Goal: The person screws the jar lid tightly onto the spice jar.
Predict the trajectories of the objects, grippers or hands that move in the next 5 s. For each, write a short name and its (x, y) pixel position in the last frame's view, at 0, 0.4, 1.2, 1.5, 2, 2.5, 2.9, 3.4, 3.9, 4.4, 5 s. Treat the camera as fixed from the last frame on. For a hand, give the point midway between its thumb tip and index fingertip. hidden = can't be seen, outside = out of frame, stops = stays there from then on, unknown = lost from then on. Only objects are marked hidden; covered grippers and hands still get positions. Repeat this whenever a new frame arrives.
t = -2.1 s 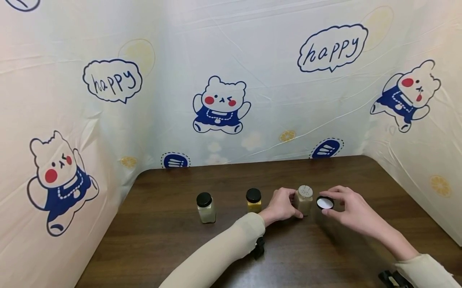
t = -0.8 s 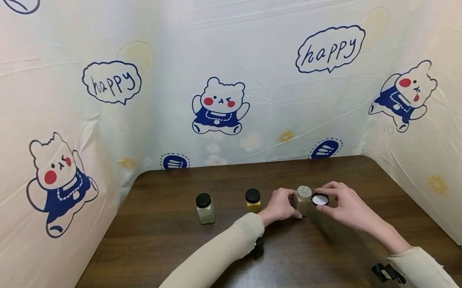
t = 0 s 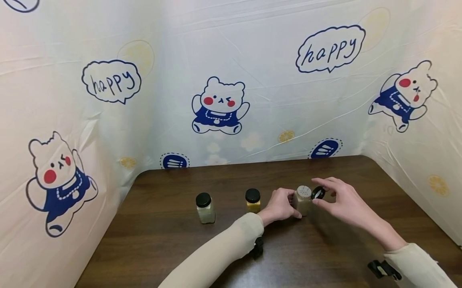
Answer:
black round jar lid: (318, 194) (315, 191) (308, 189) (305, 189) stops
right hand: (306, 191) (303, 189) (299, 188) (296, 188) (295, 189) stops

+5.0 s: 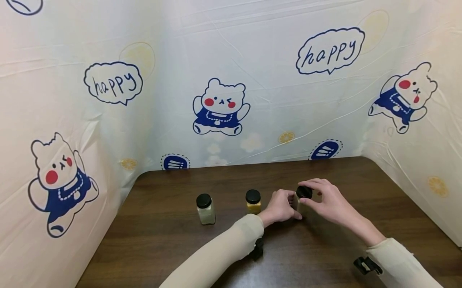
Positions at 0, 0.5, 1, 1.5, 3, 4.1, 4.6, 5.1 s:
right hand: (293, 193) (295, 190) (301, 188) (299, 191) stops

